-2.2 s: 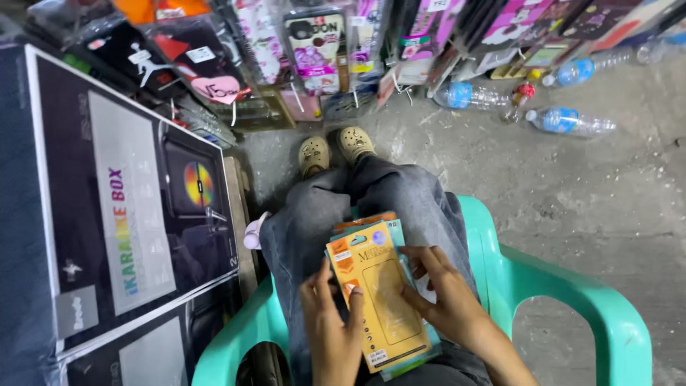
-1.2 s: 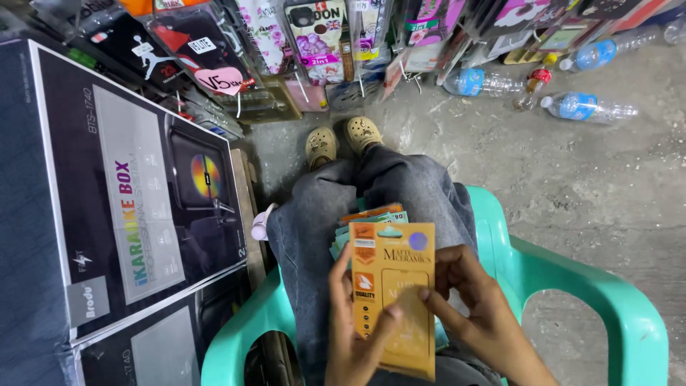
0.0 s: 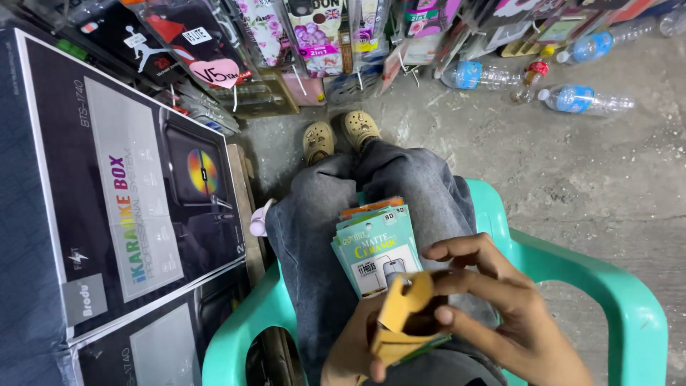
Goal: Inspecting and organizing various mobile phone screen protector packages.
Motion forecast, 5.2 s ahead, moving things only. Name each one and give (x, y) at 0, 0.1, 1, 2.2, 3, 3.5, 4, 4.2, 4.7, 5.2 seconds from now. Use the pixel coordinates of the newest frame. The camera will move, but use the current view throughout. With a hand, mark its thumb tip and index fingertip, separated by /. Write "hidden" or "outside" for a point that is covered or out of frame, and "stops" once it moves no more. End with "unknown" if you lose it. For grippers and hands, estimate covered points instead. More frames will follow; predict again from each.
yellow screen protector package: (405, 327) (409, 328) (400, 343) (384, 318) (373, 314) (382, 318) (388, 327) (386, 325) (389, 320) (384, 323)
yellow-backed 101D screen protector: hidden hidden (448, 274) (500, 255) (488, 242) (502, 230) (466, 212) (482, 213) (515, 276) (496, 228)
left hand: (381, 373)/(433, 281) (383, 371)/(430, 287) (372, 353)/(434, 286) (333, 325)/(417, 284) (321, 299)/(398, 273) (334, 323)/(416, 283) (344, 330)/(421, 287) (341, 325)/(419, 283) (343, 304)/(420, 283) (338, 318)/(420, 288)
right hand: (436, 318)/(431, 295) (438, 322)/(433, 303) (499, 242)/(497, 236) (503, 179)/(435, 182) (546, 162)/(452, 152) (522, 194)/(476, 168) (500, 203)/(496, 173) (512, 211)/(530, 180) (595, 282)/(568, 279) (538, 225)/(591, 190)

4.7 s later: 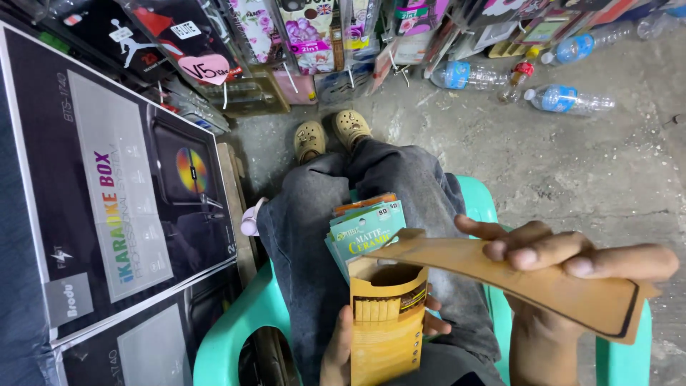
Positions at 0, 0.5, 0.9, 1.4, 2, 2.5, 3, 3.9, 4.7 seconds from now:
yellow screen protector package: (387, 320) (382, 323) (385, 320) (394, 332) (398, 328) (391, 322) (393, 322) (398, 323) (399, 325)
yellow-backed 101D screen protector: (514, 273) (494, 225) (504, 241) (478, 218) (424, 253) (399, 270) hidden hidden hidden
left hand: (341, 304)/(419, 281) (335, 318)/(418, 287) (332, 311)/(419, 284) (351, 312)/(436, 292) (350, 309)/(439, 295) (333, 304)/(420, 275) (337, 305)/(419, 289) (343, 291)/(430, 280) (349, 289)/(431, 275)
right hand: (595, 279)/(567, 276) (537, 222)/(590, 186) (536, 234)/(580, 230) (519, 220)/(571, 216) (464, 243)/(512, 203) (413, 275)/(405, 271) (407, 280)/(405, 265) (405, 282)/(405, 265) (411, 263)/(411, 260)

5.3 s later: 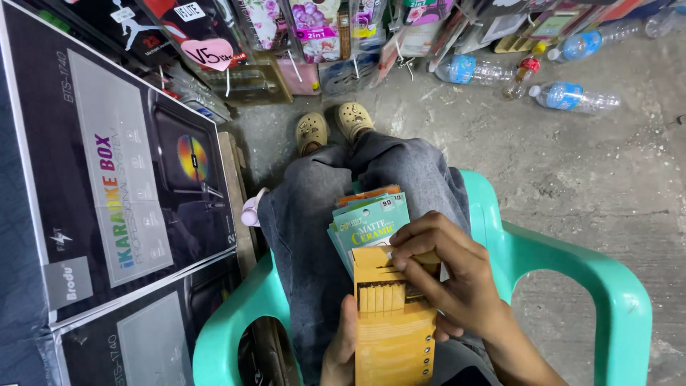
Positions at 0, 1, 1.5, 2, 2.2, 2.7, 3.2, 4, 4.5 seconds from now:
yellow screen protector package: (396, 322) (393, 320) (382, 319) (314, 270) (188, 300) outside outside hidden hidden
teal Matte Ceramic package: (367, 231) (367, 231) (367, 231) (367, 231) hidden hidden hidden (387, 286) (355, 290)
left hand: (334, 301)/(429, 293) (337, 298)/(409, 275) (323, 291)/(401, 271) (257, 296)/(245, 272) (169, 366)/(125, 359) outside outside (355, 296)/(347, 262) (393, 356)/(376, 257)
right hand: (403, 262)/(403, 257) (398, 264)/(397, 260) (392, 277)/(384, 265) (374, 302)/(355, 259) (243, 303)/(246, 261) outside outside (396, 271)/(408, 217) (389, 349)/(379, 284)

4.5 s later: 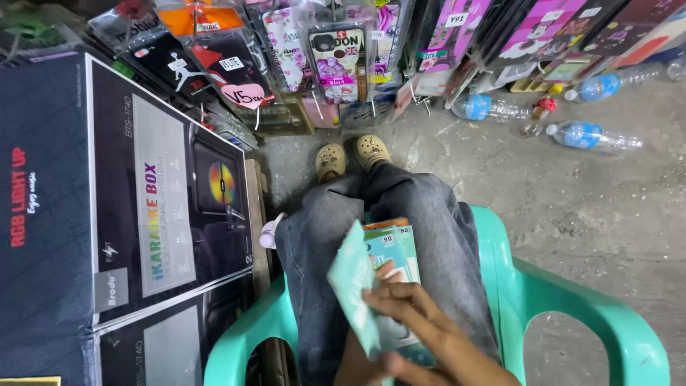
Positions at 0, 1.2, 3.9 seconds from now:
teal Matte Ceramic package: (357, 292) (400, 333) (404, 357)
left hand: (387, 354)/(379, 269) (352, 339)/(425, 314) outside/(450, 379)
right hand: (385, 353)/(380, 290) (440, 311)/(446, 282) (436, 318)/(428, 302)

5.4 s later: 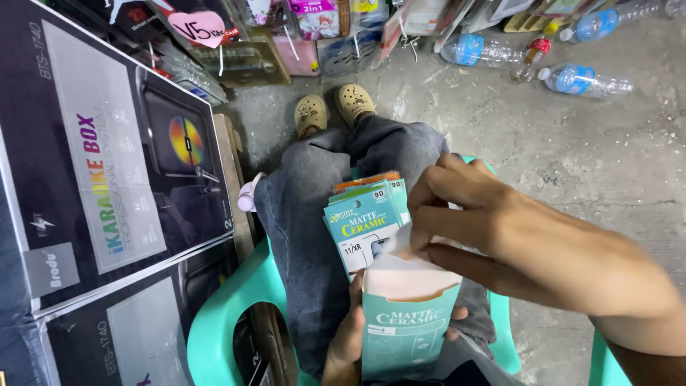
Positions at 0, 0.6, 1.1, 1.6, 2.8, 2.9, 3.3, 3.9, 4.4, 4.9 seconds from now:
teal Matte Ceramic package: (406, 322) (411, 320) (415, 319) (415, 319) (379, 299) (372, 297) (369, 293) (369, 293) (382, 285) (393, 292)
pink-backed 9D screen protector: (411, 283) (416, 275) (418, 265) (418, 247) (500, 125) (406, 157) (394, 189) (429, 187) (520, 164) (505, 150)
white translucent inner sleeve: (405, 268) (413, 261) (415, 251) (421, 239) (354, 218) (344, 213) (330, 210) (334, 208) (374, 233) (392, 240)
left hand: (350, 307)/(429, 259) (357, 299)/(414, 245) (367, 287)/(381, 257) (367, 284)/(393, 266) (329, 276)/(352, 254) (322, 272)/(343, 250) (313, 263)/(336, 243) (315, 261)/(336, 243) (337, 282)/(358, 260) (352, 283)/(375, 263)
right hand: (433, 263)/(421, 244) (436, 260)/(421, 242) (417, 251)/(436, 243) (411, 216)/(413, 202) (511, 136)/(458, 101) (440, 177)/(426, 148) (422, 203)/(405, 184) (487, 165)/(402, 154) (499, 201)/(501, 188) (498, 178)/(509, 137)

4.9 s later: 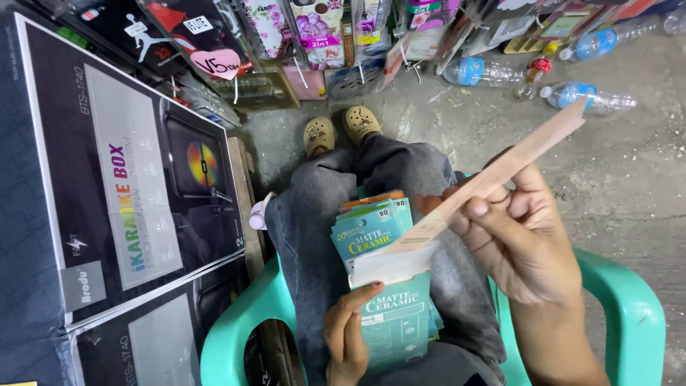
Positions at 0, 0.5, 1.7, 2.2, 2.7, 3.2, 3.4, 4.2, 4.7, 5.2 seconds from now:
pink-backed 9D screen protector: (488, 180) (474, 174) (392, 238) (385, 257) (390, 265) (388, 265) (385, 268) hidden hidden hidden
white translucent inner sleeve: (390, 265) (392, 263) (392, 253) (389, 251) (385, 247) (386, 255) (374, 263) hidden hidden hidden
left hand: (353, 308)/(374, 288) (354, 310)/(377, 288) (352, 296)/(367, 263) (351, 295)/(362, 264) (357, 295)/(364, 264) (354, 292)/(361, 262) (353, 293)/(357, 262) (352, 294)/(354, 261) (348, 292)/(351, 262) (345, 292)/(348, 262)
right hand: (482, 206)/(490, 168) (455, 209)/(478, 152) (407, 229)/(409, 173) (403, 255)/(391, 228) (404, 254)/(399, 239) (402, 259)/(387, 229) (396, 268)/(381, 252) (391, 282)/(380, 269) (382, 280)/(379, 257) (385, 284)/(378, 257)

